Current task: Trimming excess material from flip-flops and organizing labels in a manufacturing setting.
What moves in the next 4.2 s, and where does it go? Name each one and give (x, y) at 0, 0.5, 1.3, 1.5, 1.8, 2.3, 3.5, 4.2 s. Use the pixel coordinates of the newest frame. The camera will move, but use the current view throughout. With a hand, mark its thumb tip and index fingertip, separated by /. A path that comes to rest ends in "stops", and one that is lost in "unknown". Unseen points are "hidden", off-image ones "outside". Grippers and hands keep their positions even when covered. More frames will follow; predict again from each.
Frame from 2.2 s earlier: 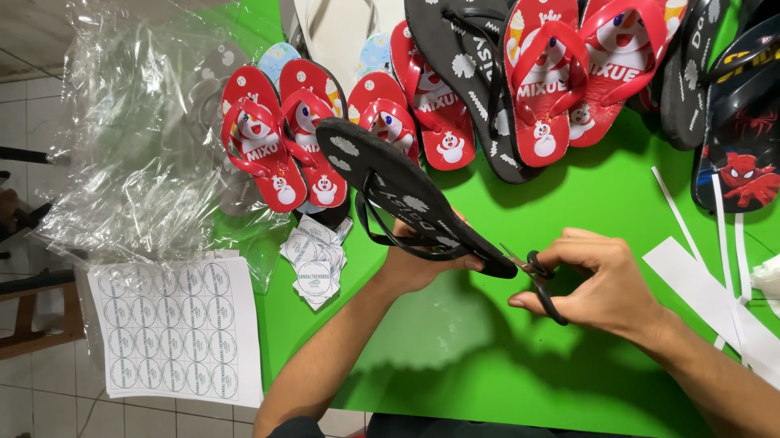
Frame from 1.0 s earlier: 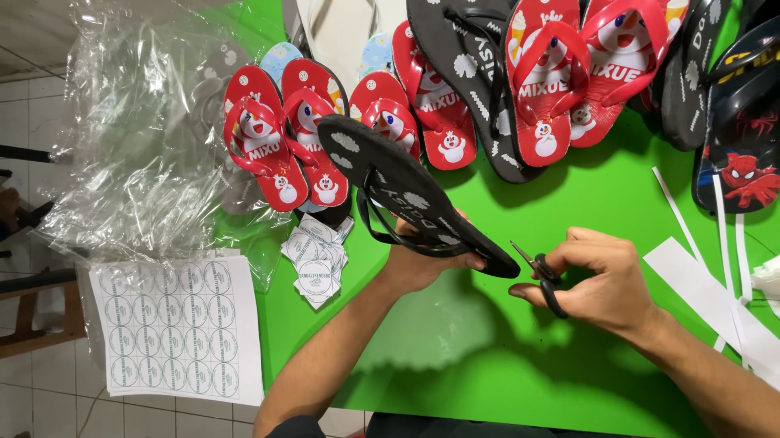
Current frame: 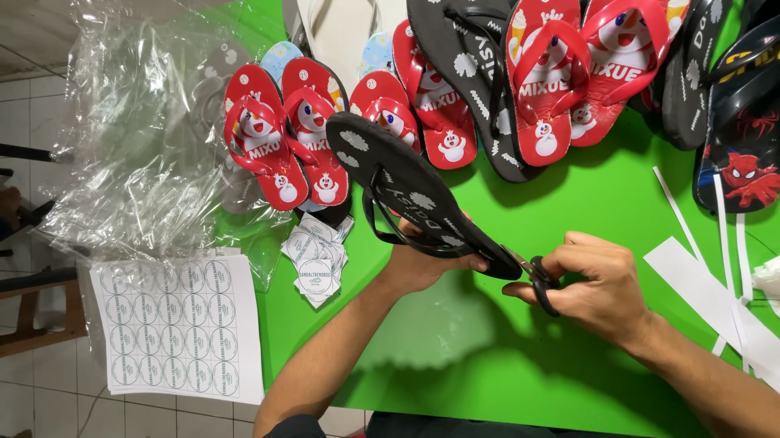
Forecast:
left hand: (487, 261)/(476, 242) (489, 266)/(486, 256) stops

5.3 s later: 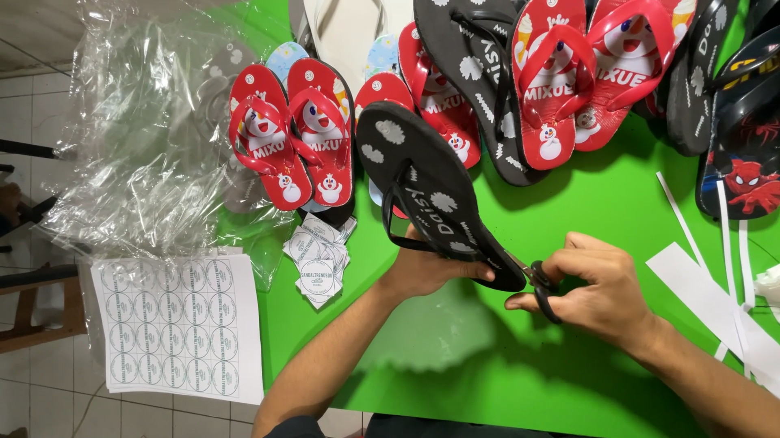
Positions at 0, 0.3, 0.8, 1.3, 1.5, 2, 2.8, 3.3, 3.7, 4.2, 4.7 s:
black Daisy flip-flop: (433, 196) (435, 196) (436, 202) (437, 204) (434, 201) (436, 196) (439, 206) (451, 204) (444, 202) (459, 217) (453, 209)
left hand: (494, 275)/(485, 257) (494, 275)/(487, 261) (496, 277)/(490, 259) (496, 280)/(492, 262) (496, 277)/(490, 261) (495, 275)/(490, 260) (496, 283)/(494, 263) (501, 282)/(503, 265) (498, 280)/(493, 266) (502, 290)/(507, 271) (502, 285)/(499, 268)

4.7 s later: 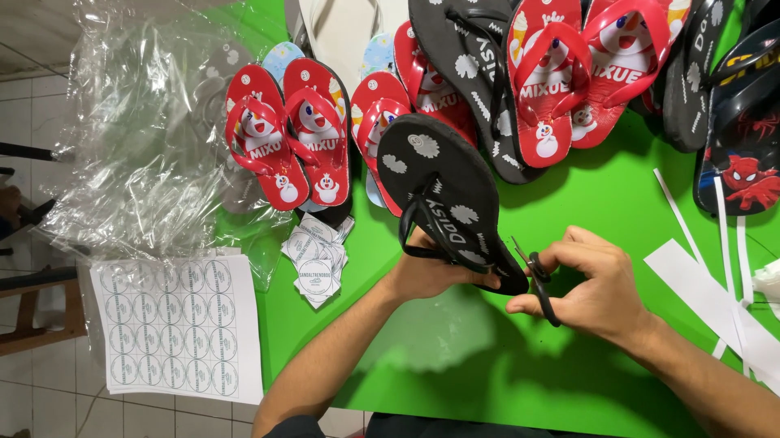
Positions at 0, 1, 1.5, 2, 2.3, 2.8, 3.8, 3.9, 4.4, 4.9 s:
black Daisy flip-flop: (450, 208) (461, 213) (454, 208) (450, 211) (430, 192) (428, 194) (433, 203) stops
left hand: (499, 284)/(497, 266) (504, 289)/(503, 271) (502, 286)/(499, 271) (499, 285)/(496, 271) (489, 272)/(480, 253) (491, 272)/(484, 256) (493, 282)/(489, 261) stops
right hand: (510, 310)/(542, 277) (508, 310)/(541, 284) (513, 305)/(543, 281) (511, 306)/(554, 289) (512, 309)/(541, 276) (511, 312)/(549, 284) stops

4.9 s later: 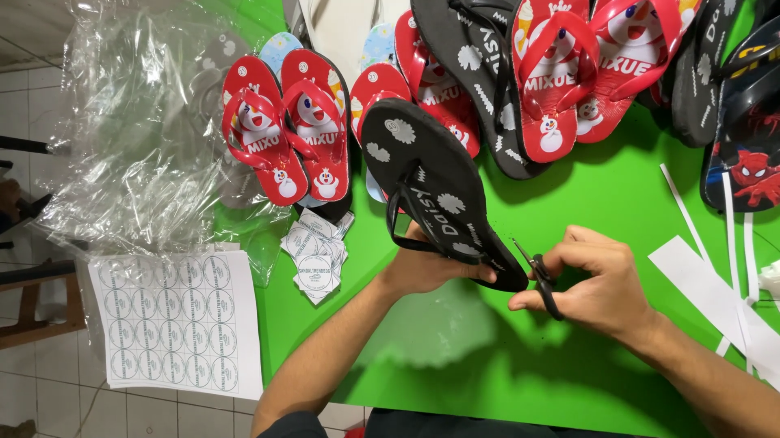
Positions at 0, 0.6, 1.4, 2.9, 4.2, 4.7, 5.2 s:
black Daisy flip-flop: (436, 197) (438, 194) (421, 191) (393, 193) stops
left hand: (495, 276)/(488, 258) (497, 275)/(488, 257) (489, 266)/(480, 255) (477, 258)/(463, 236) stops
right hand: (515, 307)/(547, 281) (518, 308)/(551, 283) (515, 317)/(543, 276) (506, 311)/(540, 266) (519, 305)/(546, 278) (510, 316)/(541, 272) (513, 299)/(549, 280)

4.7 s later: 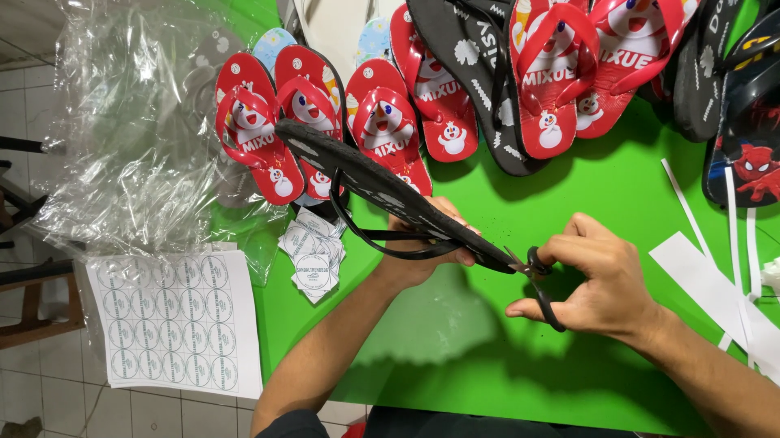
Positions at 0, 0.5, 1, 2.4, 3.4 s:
right hand: (509, 314)/(541, 269) (512, 297)/(548, 277) (508, 310)/(543, 265) stops

